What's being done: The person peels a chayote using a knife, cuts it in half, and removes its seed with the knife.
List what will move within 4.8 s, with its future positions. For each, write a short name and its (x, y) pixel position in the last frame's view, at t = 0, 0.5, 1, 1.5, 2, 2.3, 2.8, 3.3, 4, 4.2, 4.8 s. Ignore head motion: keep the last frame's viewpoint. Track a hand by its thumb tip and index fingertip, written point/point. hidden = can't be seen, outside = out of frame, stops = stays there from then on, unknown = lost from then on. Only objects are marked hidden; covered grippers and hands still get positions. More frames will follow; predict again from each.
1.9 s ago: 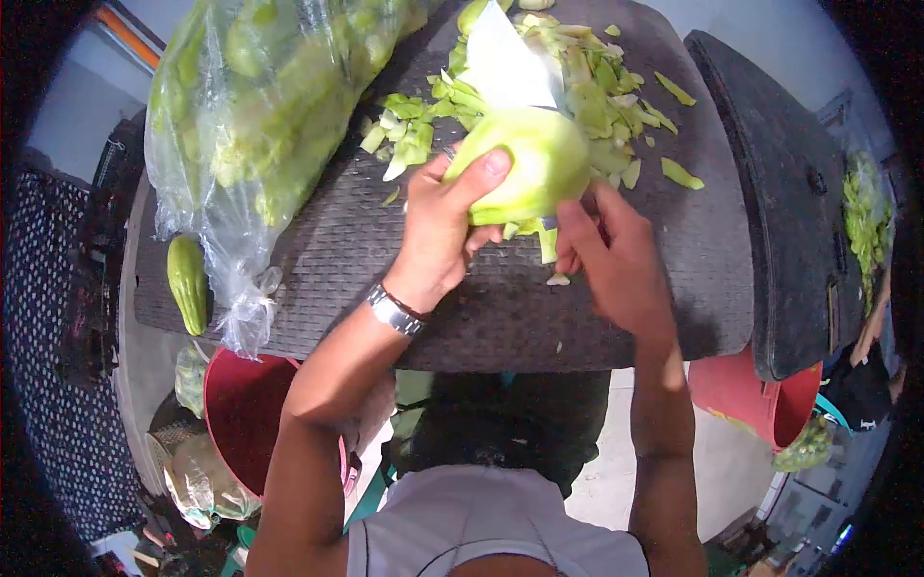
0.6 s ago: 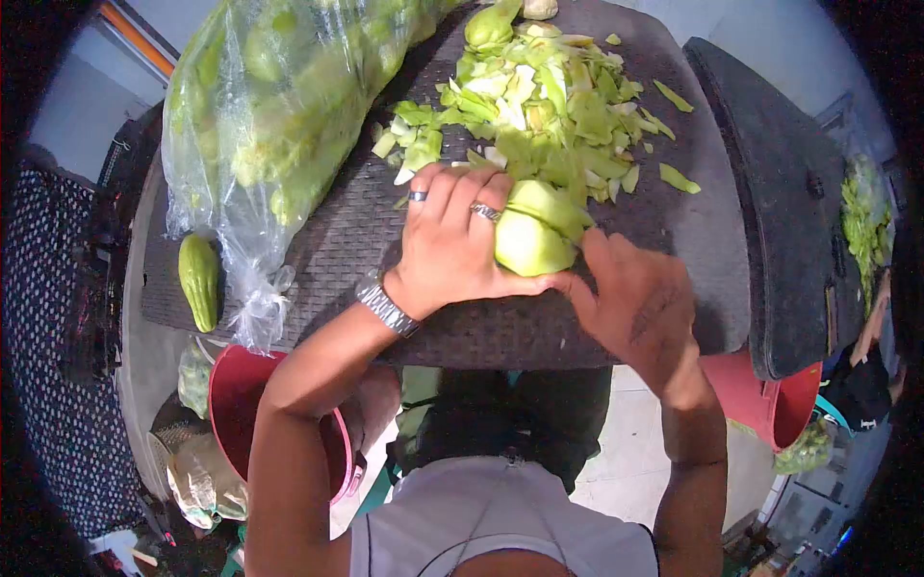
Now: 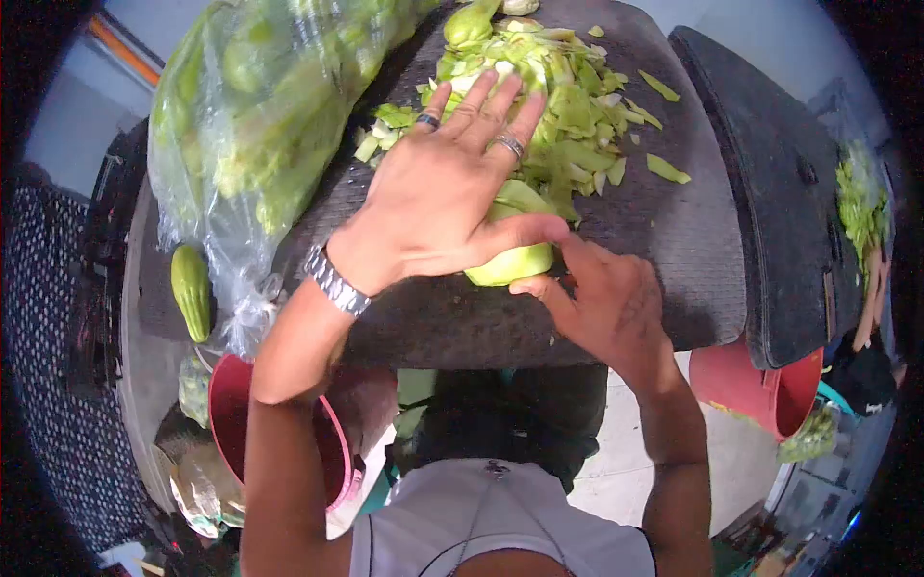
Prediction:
large knife with red handle: (528, 240) (520, 252) (481, 225) (448, 204) (516, 283) (527, 274) (534, 241) (601, 124) (630, 146) (620, 95) (472, 132)
peeled chayote half: (511, 261) (496, 256) (511, 236) (540, 221) (542, 215) (503, 201) (422, 184) (462, 160) (399, 150) (451, 156) (502, 129)
peeled chayote half: (520, 199) (513, 219) (536, 194) (521, 216) (506, 238) (496, 252) stops
left hand: (544, 226)/(539, 100) (525, 297)/(467, 205) (527, 283)/(501, 181) (529, 271)/(527, 172) (537, 258)/(531, 158) (521, 246)/(493, 152) (367, 142)/(464, 119) (461, 155)/(474, 135) (363, 157)/(382, 138) (435, 164)/(464, 138) (524, 181)/(516, 143)
right hand: (523, 285)/(562, 255) (525, 296)/(560, 276) (520, 300)/(555, 285) (504, 311)/(544, 280) (528, 297)/(542, 288) (527, 298)/(551, 289) (554, 295)/(562, 301) (587, 172)/(598, 161) (590, 190)/(600, 176) (589, 136)/(601, 120) (508, 174)/(548, 106)

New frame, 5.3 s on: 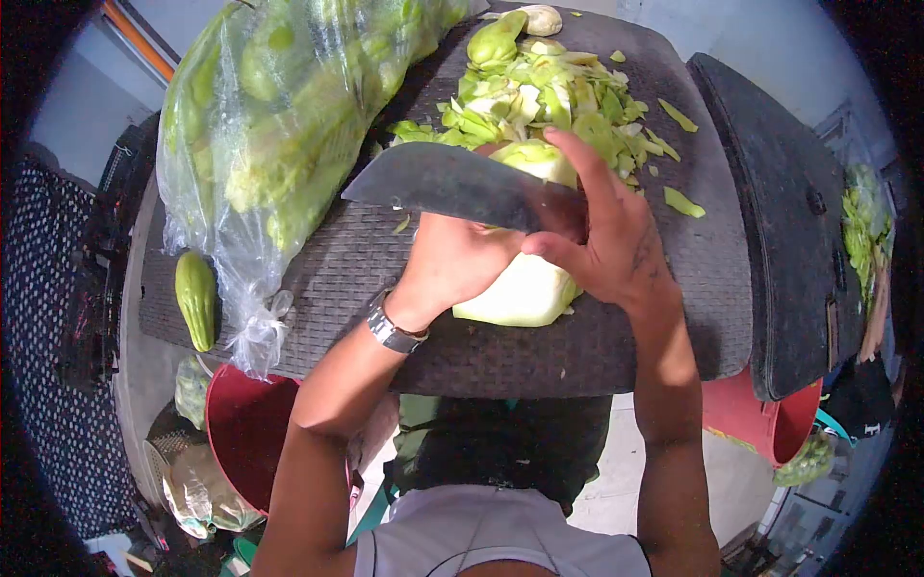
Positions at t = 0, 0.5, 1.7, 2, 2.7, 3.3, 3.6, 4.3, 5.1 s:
large knife with red handle: (476, 190) (472, 194) (468, 195) (470, 199) (474, 212) (476, 198) (477, 202) (472, 206) (557, 171)
peeled chayote half: (531, 167) (532, 163) (531, 174) (535, 176) (542, 184) (546, 184) (549, 187) (546, 204) (487, 198)
left hand: (533, 236)/(528, 177) (533, 231)/(526, 188) (540, 237)/(537, 196) (538, 245)/(533, 195) (537, 263)/(540, 211) (540, 253)/(535, 206) (550, 246)/(547, 205) (539, 273)/(535, 218) (500, 175)/(509, 172)
right hand: (519, 255)/(559, 128) (516, 262)/(558, 127) (515, 255)/(548, 141) (517, 253)/(553, 154) (521, 265)/(557, 164) (515, 258)/(559, 194) (519, 253)/(563, 200) (515, 259)/(547, 183) (595, 169)/(612, 162)

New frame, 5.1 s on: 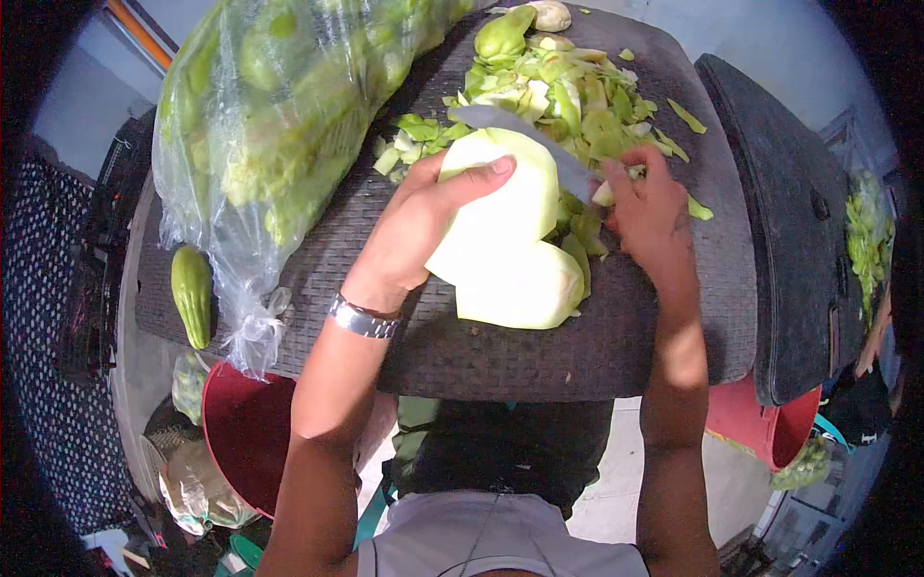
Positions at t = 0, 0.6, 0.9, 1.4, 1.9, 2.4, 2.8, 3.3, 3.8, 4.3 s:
large knife with red handle: (567, 169) (620, 137) (620, 119) (635, 217) (585, 266) (565, 294) (563, 295) (563, 297) (560, 292) (591, 273)
peeled chayote half: (498, 195) (518, 197) (528, 177) (480, 155) (476, 160) (482, 176) (484, 183) (503, 200) (498, 192) (498, 190)
left hand: (513, 171)/(520, 168) (479, 148)/(525, 171) (463, 149)/(522, 157) (414, 113)/(506, 104) (413, 123)/(486, 103) (430, 121)/(488, 94) (449, 127)/(509, 102) (479, 143)/(541, 122) (467, 141)/(532, 118) (416, 136)/(522, 131)
right hand: (607, 168)/(623, 162) (629, 136)/(616, 153) (652, 133)/(610, 150) (637, 285)/(631, 243) (591, 354)/(614, 261) (584, 363)/(599, 285) (582, 362)/(591, 283) (578, 355)/(584, 276) (574, 354)/(582, 274) (596, 345)/(614, 268)

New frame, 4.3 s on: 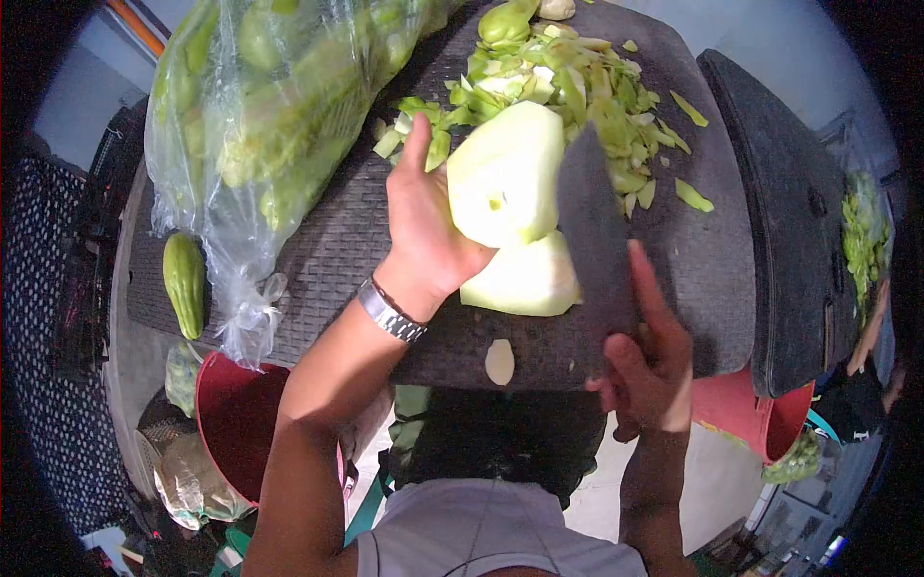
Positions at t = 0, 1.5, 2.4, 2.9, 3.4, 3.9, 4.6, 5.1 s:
large knife with red handle: (599, 260) (477, 258) (490, 240) (557, 229) (496, 243) (477, 263) (476, 256) (481, 248)
peeled chayote half: (505, 173) (436, 148) (435, 154) (435, 151) (452, 152) (430, 149) (429, 149) (459, 162)
left hand: (421, 116)/(531, 114) (360, 113)/(438, 97) (377, 119)/(433, 94) (390, 112)/(434, 88) (373, 106)/(463, 92) (347, 117)/(427, 95) (351, 112)/(429, 99) (387, 111)/(466, 114)
right hand: (604, 333)/(621, 255) (511, 347)/(511, 280) (525, 331)/(520, 272) (576, 304)/(562, 282) (537, 330)/(533, 268) (522, 362)/(511, 304) (501, 363)/(503, 292) (522, 347)/(514, 290)

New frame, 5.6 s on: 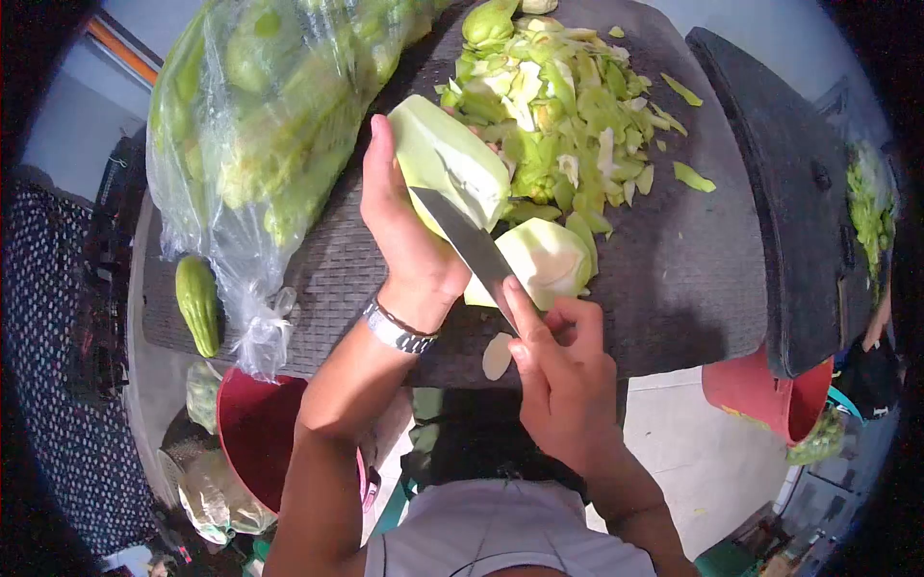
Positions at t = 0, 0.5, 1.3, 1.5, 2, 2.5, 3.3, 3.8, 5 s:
large knife with red handle: (476, 252) (479, 254) (484, 252) (482, 251) (494, 226) (540, 219) (539, 245) (533, 254) (548, 239)
peeled chayote half: (448, 164) (430, 163) (444, 160) (442, 162) (468, 162) (491, 146) (483, 171) stops
left hand: (365, 124)/(445, 115) (346, 132)/(425, 112) (372, 106)/(442, 107) (368, 114)/(439, 109) (360, 119)/(474, 108) (554, 203)/(509, 101) (428, 109)/(534, 123) (435, 112)/(529, 127) (439, 112)/(518, 124)
right hand: (523, 342)/(513, 288) (516, 346)/(506, 291) (529, 344)/(516, 288) (523, 340)/(510, 284) (528, 323)/(522, 261) (580, 308)/(569, 255) (555, 302)/(552, 293) (547, 306)/(546, 301) (574, 286)/(568, 275)

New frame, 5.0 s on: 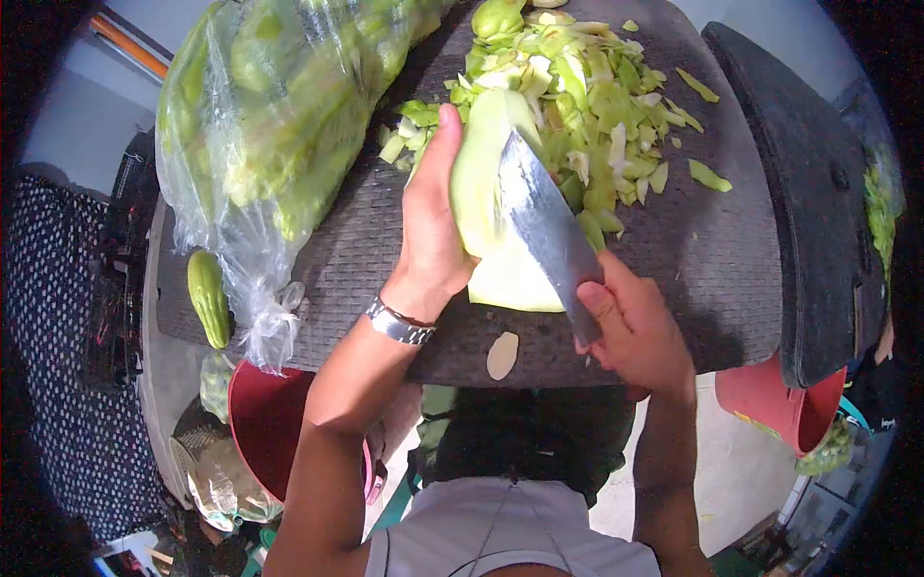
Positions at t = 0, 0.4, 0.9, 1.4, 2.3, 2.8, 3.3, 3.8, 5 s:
large knife with red handle: (554, 238) (564, 222) (552, 232) (555, 242) (558, 247) (554, 248) (545, 263) (608, 170) (537, 243)
peeled chayote half: (491, 170) (476, 162) (471, 167) (483, 177) (508, 176) (503, 176) (509, 177) (503, 174) (452, 160)
left hand: (438, 108)/(521, 120) (407, 107)/(496, 98) (420, 107)/(497, 109) (449, 111)/(517, 128) (491, 139)/(523, 102) (445, 107)/(539, 124) (466, 106)/(539, 119) (446, 107)/(537, 124) (404, 109)/(472, 102)
right hand: (579, 287)/(575, 275) (577, 281)/(580, 262) (568, 284)/(562, 273) (573, 297)/(571, 272) (575, 288)/(565, 292) (568, 296)/(553, 282) (567, 292)/(546, 304) (624, 171)/(597, 197) (545, 318)/(568, 238)

